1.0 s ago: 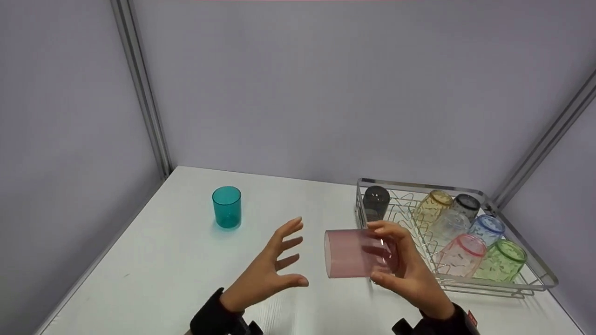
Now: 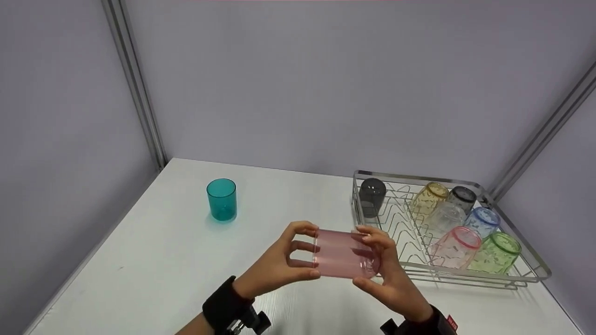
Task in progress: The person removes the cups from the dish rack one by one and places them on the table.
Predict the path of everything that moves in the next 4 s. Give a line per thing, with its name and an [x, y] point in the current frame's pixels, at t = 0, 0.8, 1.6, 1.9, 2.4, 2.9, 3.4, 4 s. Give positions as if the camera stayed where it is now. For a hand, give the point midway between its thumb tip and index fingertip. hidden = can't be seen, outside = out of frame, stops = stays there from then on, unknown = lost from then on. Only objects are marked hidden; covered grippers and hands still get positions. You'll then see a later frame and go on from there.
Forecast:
smooth dusky pink cup: [346, 254] [279, 204] [261, 200] [261, 200] [261, 200] [256, 201] stops
left hand: [318, 248] [273, 198] [263, 190] [263, 191] [262, 190] [282, 188] [291, 226] [283, 244]
right hand: [358, 260] [381, 256] [388, 264] [389, 266] [385, 268] [380, 266] [373, 267] [369, 261]

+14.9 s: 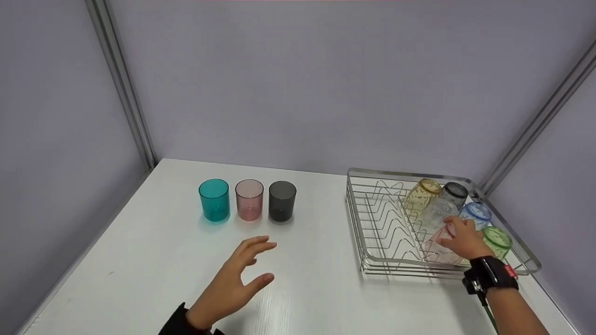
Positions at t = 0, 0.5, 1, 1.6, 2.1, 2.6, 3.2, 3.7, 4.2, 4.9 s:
clear pink patterned cup: [445, 244] [448, 243] [452, 232] [434, 225] [402, 228] [366, 246] [358, 259] [355, 259] [319, 236] [230, 229]
left hand: [275, 258] [275, 258] [277, 255] [287, 251] [301, 248] [326, 245] [332, 256] [330, 256] [300, 235] [230, 222]
right hand: [440, 232] [443, 231] [450, 220] [433, 216] [408, 225] [377, 246] [367, 257] [363, 256] [379, 249] [390, 251]

